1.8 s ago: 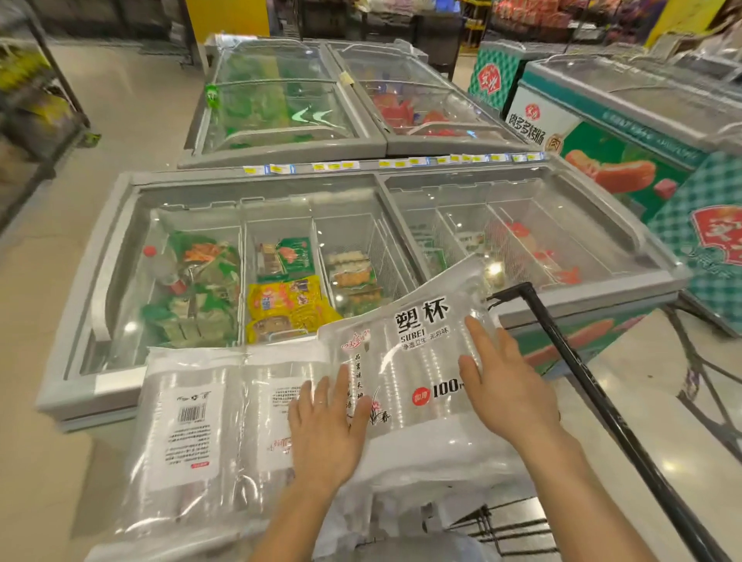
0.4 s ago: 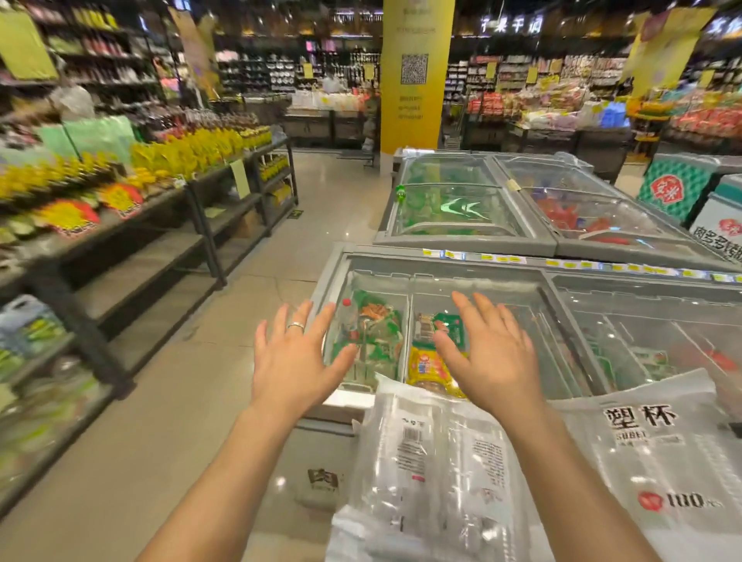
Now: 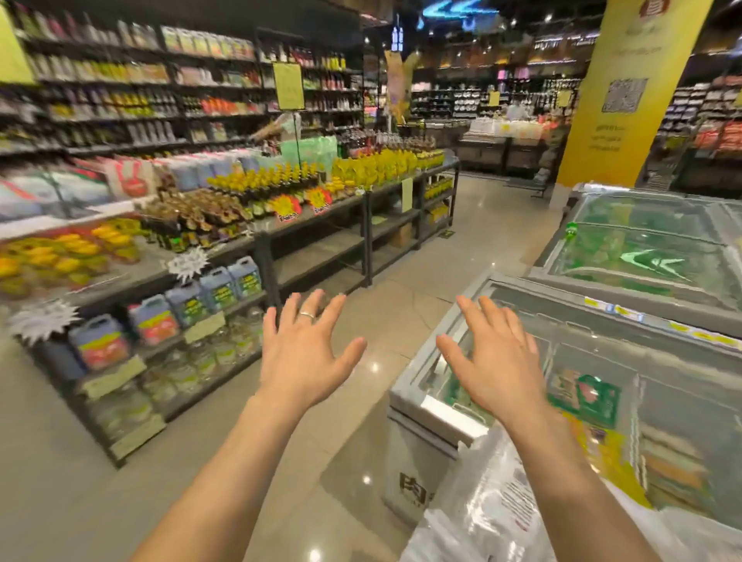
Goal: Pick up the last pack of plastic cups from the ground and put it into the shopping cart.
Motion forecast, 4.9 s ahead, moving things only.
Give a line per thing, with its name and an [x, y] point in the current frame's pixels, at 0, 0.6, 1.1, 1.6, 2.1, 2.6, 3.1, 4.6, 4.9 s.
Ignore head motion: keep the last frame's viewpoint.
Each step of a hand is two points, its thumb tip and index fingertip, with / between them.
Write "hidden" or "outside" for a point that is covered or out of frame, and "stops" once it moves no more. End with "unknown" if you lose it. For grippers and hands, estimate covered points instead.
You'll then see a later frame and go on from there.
left hand: [363, 336]/[343, 292] [27, 460]/outside outside outside outside outside outside outside outside
right hand: [441, 330]/[462, 288] [159, 390]/[175, 330] outside outside outside outside outside outside outside

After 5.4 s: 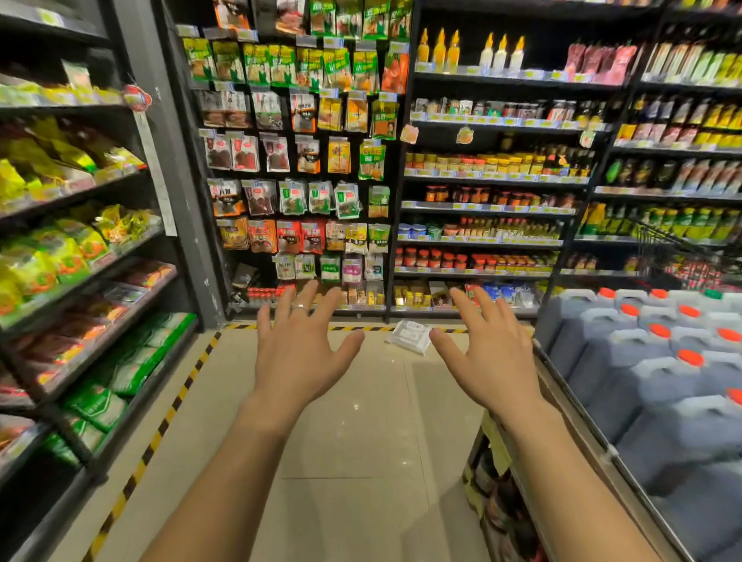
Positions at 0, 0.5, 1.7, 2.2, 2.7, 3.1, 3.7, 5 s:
clear pack of plastic cups with barcode label: [410, 336] [410, 336] [410, 336] [410, 336] [410, 336] [410, 336] [410, 336] [427, 331]
left hand: [359, 324]/[336, 281] [344, 269]/[328, 243] [373, 200]/[365, 192] [383, 190]/[384, 186] [415, 200]/[418, 198] [438, 221]/[442, 220] [432, 279]/[440, 281] [431, 319]/[437, 318]
right hand: [435, 325]/[455, 284] [393, 270]/[410, 246] [393, 208]/[402, 196] [395, 196]/[407, 194] [426, 207]/[438, 207] [447, 229]/[458, 230] [430, 285]/[440, 290] [421, 333]/[431, 340]

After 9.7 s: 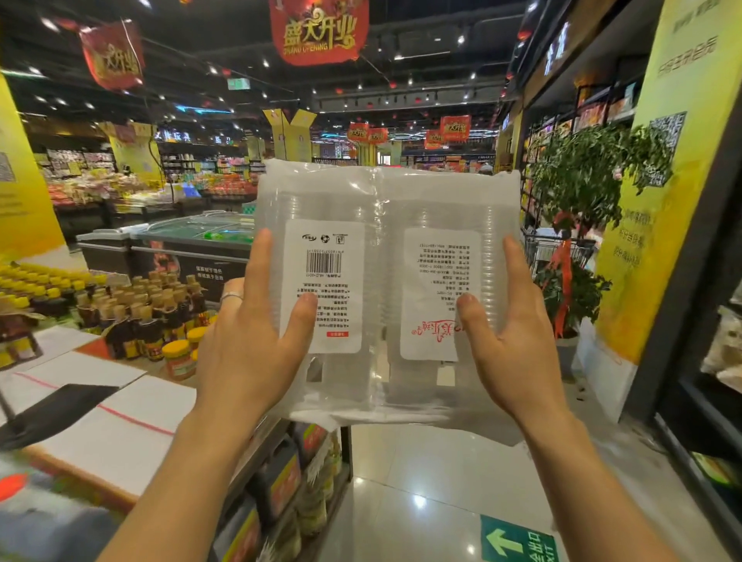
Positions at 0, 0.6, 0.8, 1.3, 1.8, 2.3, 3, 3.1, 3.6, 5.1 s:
clear pack of plastic cups with barcode label: [386, 295] [414, 219] [422, 213] [444, 207] [461, 197] [448, 193] [427, 189] [425, 189] [420, 189] [374, 218]
left hand: [312, 288]/[264, 224] [376, 217]/[355, 183] [389, 211]/[371, 181] [423, 205]/[407, 186] [444, 195]/[432, 179] [434, 193]/[424, 180] [416, 189]/[408, 178] [415, 189]/[407, 179] [411, 189]/[404, 180] [371, 217]/[363, 214]
right hand: [465, 292]/[508, 232] [457, 217]/[478, 186] [459, 211]/[478, 184] [469, 206]/[481, 187] [481, 195]/[490, 179] [464, 192]/[472, 179] [440, 188]/[446, 177] [438, 188]/[443, 179] [429, 188]/[434, 180] [376, 217]/[373, 213]

